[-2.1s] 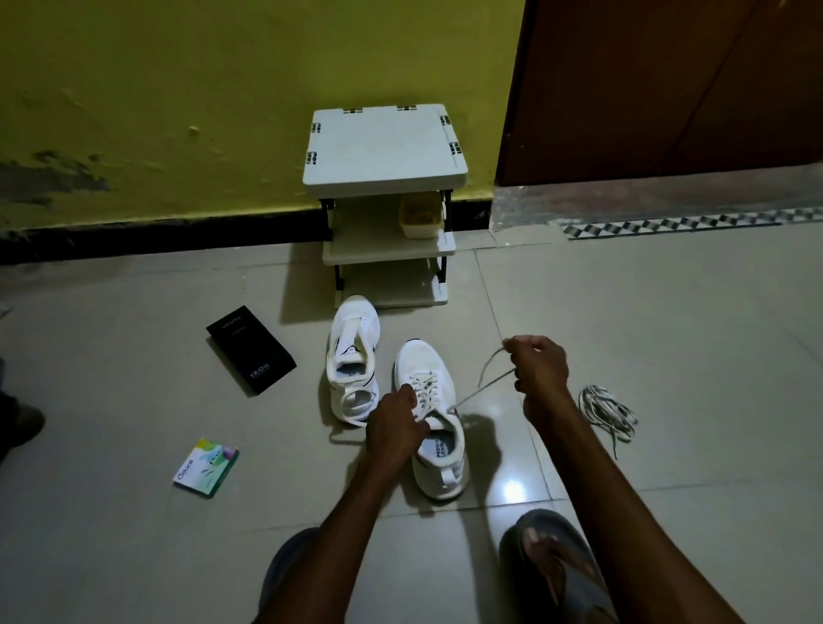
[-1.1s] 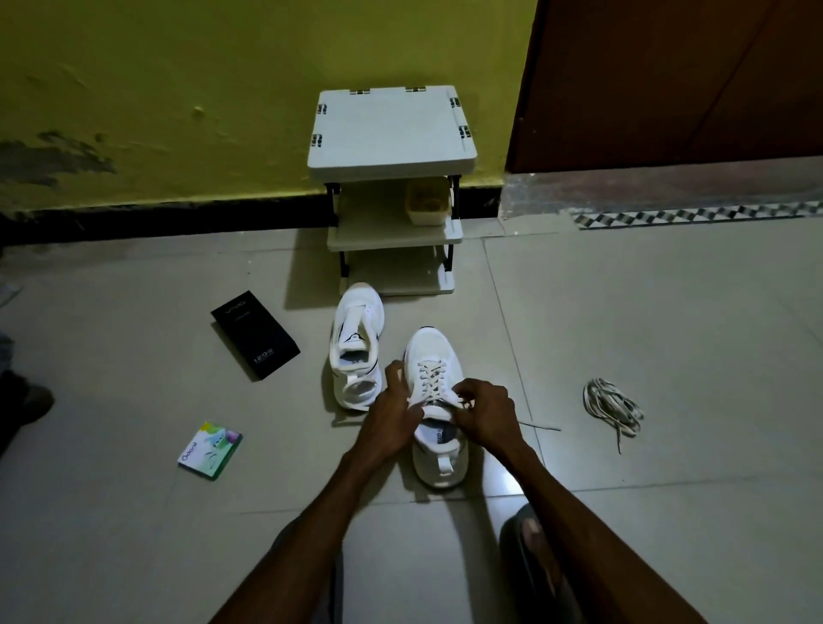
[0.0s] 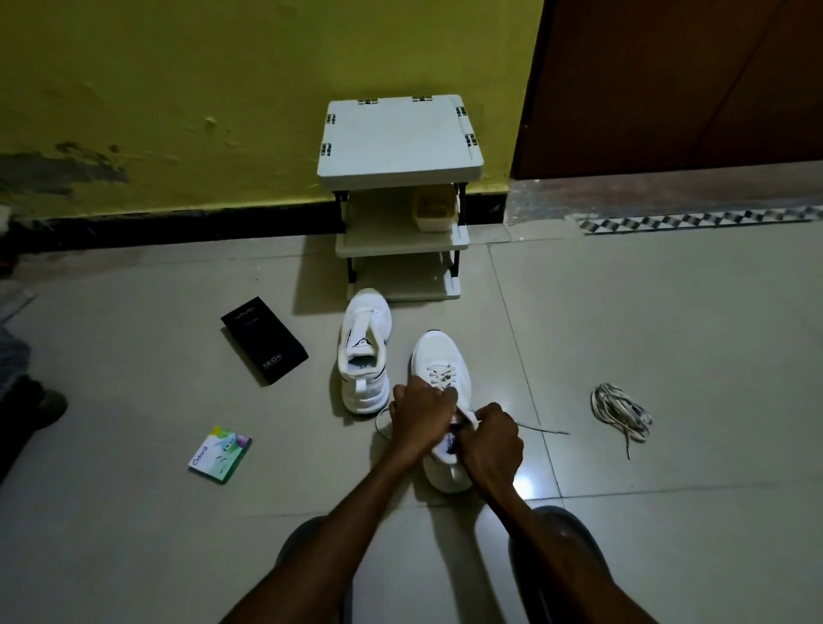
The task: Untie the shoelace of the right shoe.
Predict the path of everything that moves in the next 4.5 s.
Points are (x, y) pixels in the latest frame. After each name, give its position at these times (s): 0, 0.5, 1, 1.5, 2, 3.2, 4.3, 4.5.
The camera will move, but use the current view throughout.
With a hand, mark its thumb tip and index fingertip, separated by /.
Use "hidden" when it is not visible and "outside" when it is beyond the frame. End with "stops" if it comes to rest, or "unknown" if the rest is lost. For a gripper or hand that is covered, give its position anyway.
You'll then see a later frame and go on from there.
white shoelace: (444, 385) (453, 383) (452, 383) (466, 392) (468, 397) (459, 382) (436, 387) (436, 386)
left hand: (447, 390)/(429, 389) (455, 391)/(445, 393) (454, 393)/(460, 398) (465, 368)/(479, 379) (468, 361)/(485, 367) (453, 362)/(446, 372) (433, 411)/(421, 400) (433, 404)/(423, 390)
right hand: (459, 425)/(474, 423) (459, 435)/(480, 428) (449, 440)/(478, 423) (462, 422)/(480, 422) (458, 420)/(477, 422) (451, 418)/(473, 420) (443, 418)/(432, 424) (441, 418)/(432, 423)

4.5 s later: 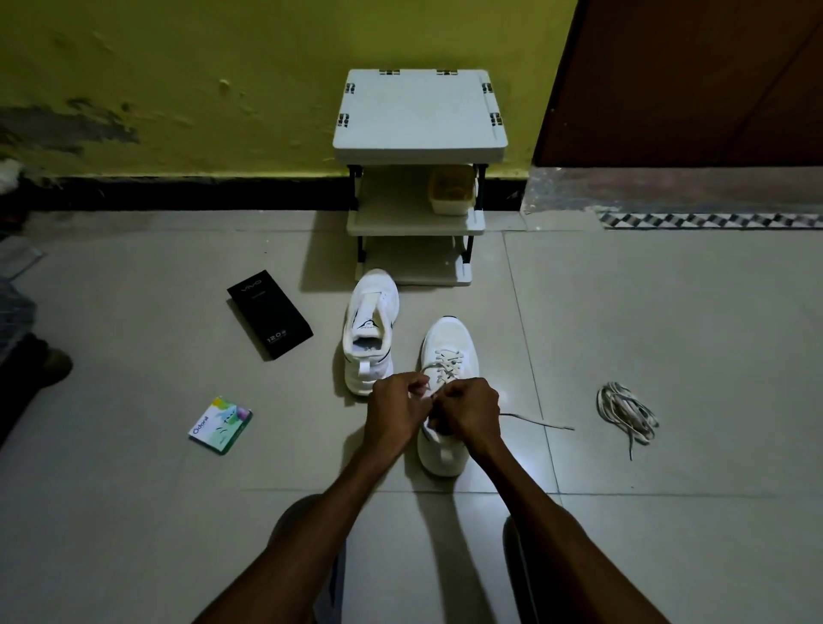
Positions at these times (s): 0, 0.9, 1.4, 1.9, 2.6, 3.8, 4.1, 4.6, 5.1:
white shoelace: (441, 374) (433, 303) (452, 370) (453, 368) (453, 366) (463, 350) (441, 363) stops
left hand: (437, 392)/(427, 377) (385, 349)/(396, 345) (442, 388)/(450, 380) (446, 396)/(440, 390) (442, 347)/(444, 365) (456, 292)/(471, 319) (408, 349)/(406, 340) (449, 386)/(452, 388) (451, 396)/(446, 388)
right hand: (444, 407)/(434, 411) (497, 260)/(484, 261) (454, 406)/(471, 398) (464, 393)/(470, 401) (465, 395)/(476, 402) (470, 400)/(475, 398) (458, 402)/(465, 400) (448, 389)/(463, 386) (463, 393)/(464, 385)

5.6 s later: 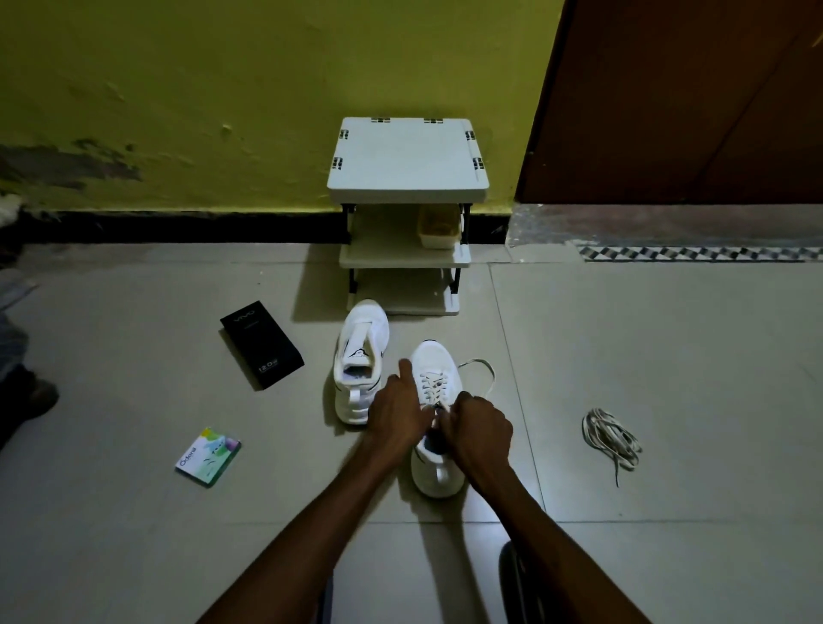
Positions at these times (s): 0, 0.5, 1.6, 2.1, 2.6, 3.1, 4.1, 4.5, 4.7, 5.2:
white shoelace: (435, 390) (435, 390) (445, 391) (447, 382) (437, 393) (447, 386) (464, 395) (449, 396) stops
left hand: (434, 402)/(409, 367) (418, 404)/(386, 365) (425, 410)/(410, 373) (431, 408)/(410, 369) (441, 401)/(408, 367) (423, 409)/(414, 366) (421, 417)/(420, 404) (444, 416)/(445, 393) (451, 420)/(446, 403) (451, 410)/(430, 409)
right hand: (440, 408)/(457, 410) (460, 409)/(468, 432) (459, 400)/(457, 381) (473, 361)/(478, 363) (435, 396)/(445, 402) (465, 372)/(465, 377) (512, 369)/(510, 361) (456, 415)/(478, 422) (452, 417)/(467, 422) (455, 416)/(479, 433)

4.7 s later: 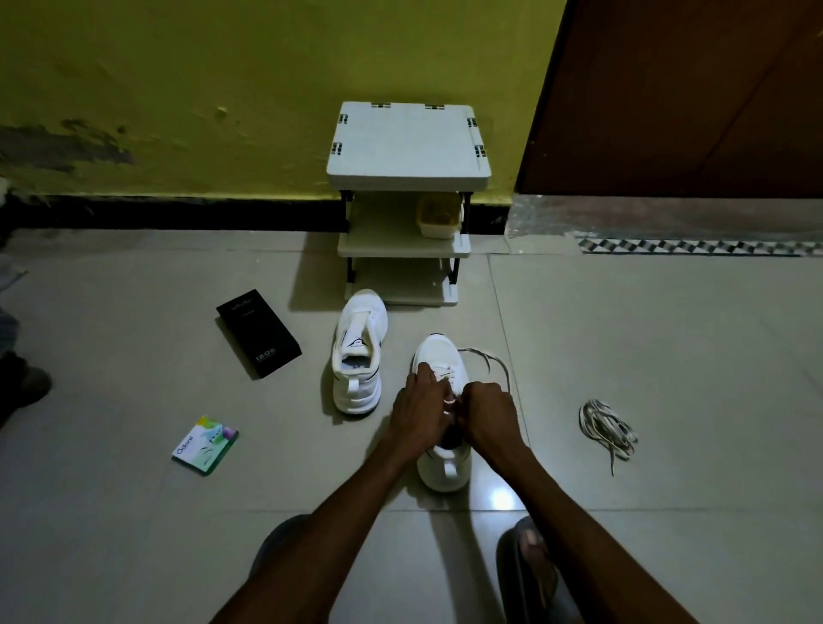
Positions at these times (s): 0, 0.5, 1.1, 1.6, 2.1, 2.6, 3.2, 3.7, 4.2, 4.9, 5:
white shoelace: (446, 385) (450, 388) (431, 372) (438, 389) (438, 383) (432, 383) (420, 380) (420, 385) (431, 389) (443, 390) (443, 388)
left hand: (450, 411)/(445, 394) (450, 401)/(429, 400) (418, 325)/(434, 334) (439, 401)/(425, 399) (433, 371)/(436, 385) (427, 354)/(436, 367) (401, 353)/(414, 363) (414, 346)/(390, 347) (431, 370)/(423, 364) (432, 402)/(438, 393) (436, 395)/(440, 387)
right hand: (452, 407)/(466, 413) (454, 407)/(478, 423) (453, 411)/(471, 426) (446, 414)/(464, 424) (455, 413)/(469, 424) (432, 414)/(448, 395) (444, 403)/(450, 400) (434, 404)/(446, 390) (443, 402)/(452, 405) (453, 409)/(455, 407) (455, 410)/(456, 408)

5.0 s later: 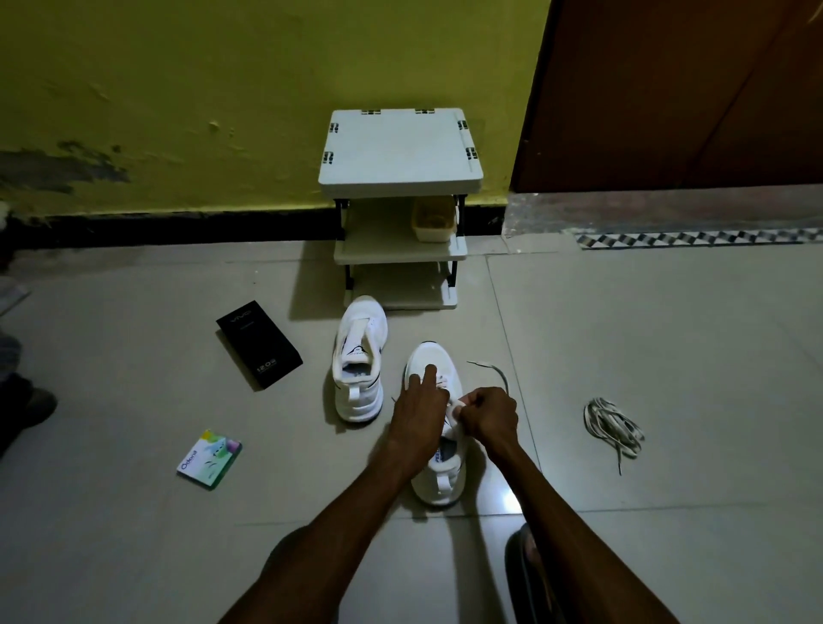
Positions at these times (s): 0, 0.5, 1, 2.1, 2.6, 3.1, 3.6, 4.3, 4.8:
left hand: (437, 399)/(440, 392) (453, 398)/(428, 408) (449, 390)/(440, 410) (435, 394)/(438, 399) (417, 366)/(398, 350) (415, 412)/(387, 379) (430, 398)/(402, 377) (417, 411)/(400, 379) (436, 397)/(406, 370)
right hand: (457, 414)/(458, 412) (456, 415)/(457, 417) (454, 421)/(458, 421) (458, 416)/(460, 420) (457, 417)/(458, 413) (454, 417)/(463, 421) (429, 398)/(434, 390) (462, 369)/(466, 376) (433, 400)/(440, 397)

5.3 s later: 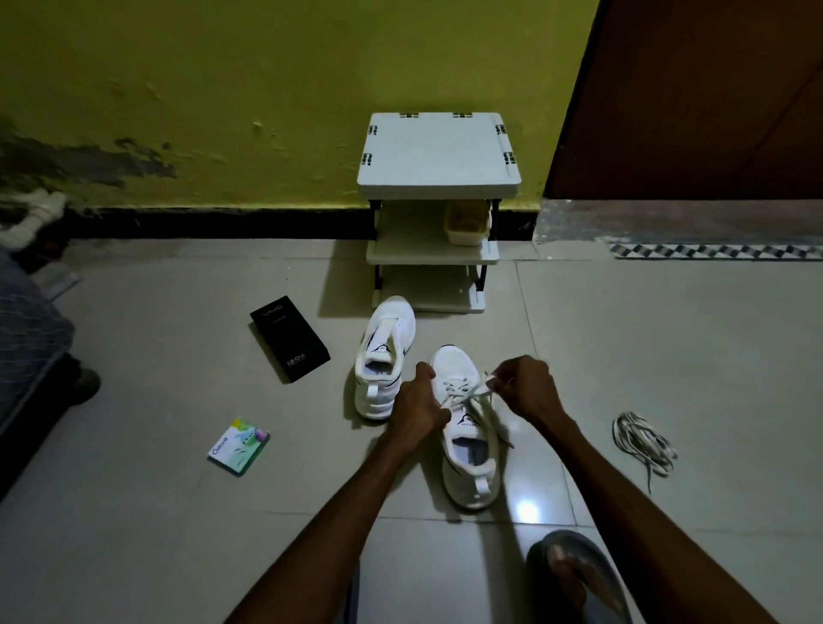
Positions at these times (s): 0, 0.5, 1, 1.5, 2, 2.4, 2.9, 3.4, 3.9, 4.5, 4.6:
white shoelace: (473, 391) (455, 394) (485, 383) (457, 396) (478, 396) (479, 399) (472, 397) (475, 387) (474, 389) (475, 396) (476, 396)
left hand: (449, 416)/(433, 376) (463, 406)/(434, 376) (449, 417)/(434, 379) (454, 413)/(433, 380) (450, 418)/(447, 407) (449, 411)/(451, 409) (462, 406)/(466, 387) (473, 354)/(473, 359) (459, 378)/(457, 366) (469, 388)/(461, 396) (483, 383)/(478, 397)
right hand: (493, 383)/(497, 386) (457, 407)/(461, 410) (523, 352)/(515, 346) (462, 396)/(468, 401) (498, 384)/(503, 378) (498, 354)/(483, 361) (478, 409)/(493, 419) (486, 414)/(498, 428) (487, 414)/(500, 427) (453, 448)/(485, 416) (455, 451)/(484, 418)

